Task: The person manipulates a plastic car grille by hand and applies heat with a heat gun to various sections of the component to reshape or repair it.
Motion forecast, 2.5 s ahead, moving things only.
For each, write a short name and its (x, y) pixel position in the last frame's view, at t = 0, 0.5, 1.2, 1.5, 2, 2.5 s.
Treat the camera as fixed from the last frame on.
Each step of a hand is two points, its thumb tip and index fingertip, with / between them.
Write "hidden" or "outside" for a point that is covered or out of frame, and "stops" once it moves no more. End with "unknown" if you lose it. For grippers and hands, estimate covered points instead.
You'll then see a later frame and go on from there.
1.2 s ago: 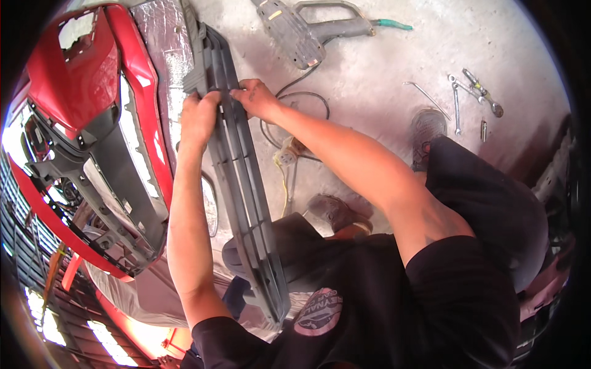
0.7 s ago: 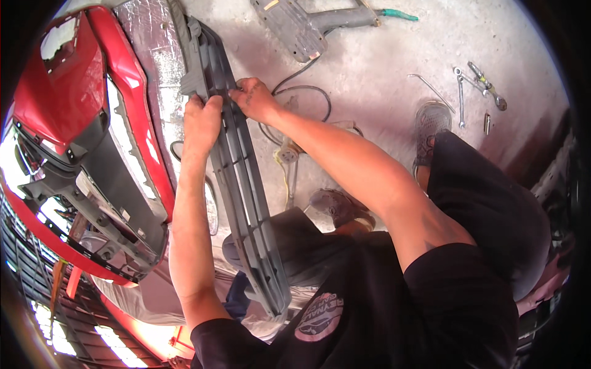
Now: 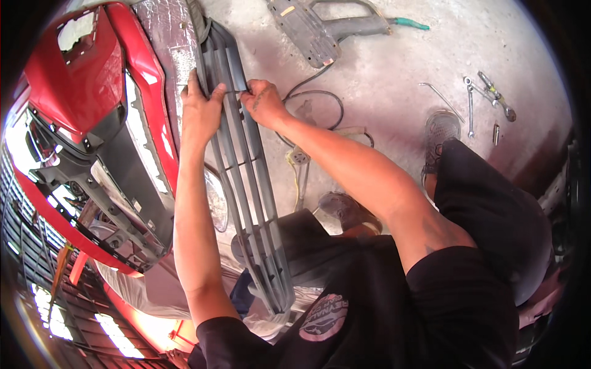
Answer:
left hand: (218, 87)/(186, 72) (225, 91)/(198, 75) (222, 92)/(197, 77) (224, 92)/(198, 77) (222, 93)/(195, 78) (199, 87)/(188, 82)
right hand: (243, 94)/(249, 98) (247, 94)/(252, 99) (247, 89)/(248, 96) (248, 88)/(247, 95) (247, 87)/(246, 96) (240, 76)/(230, 88)

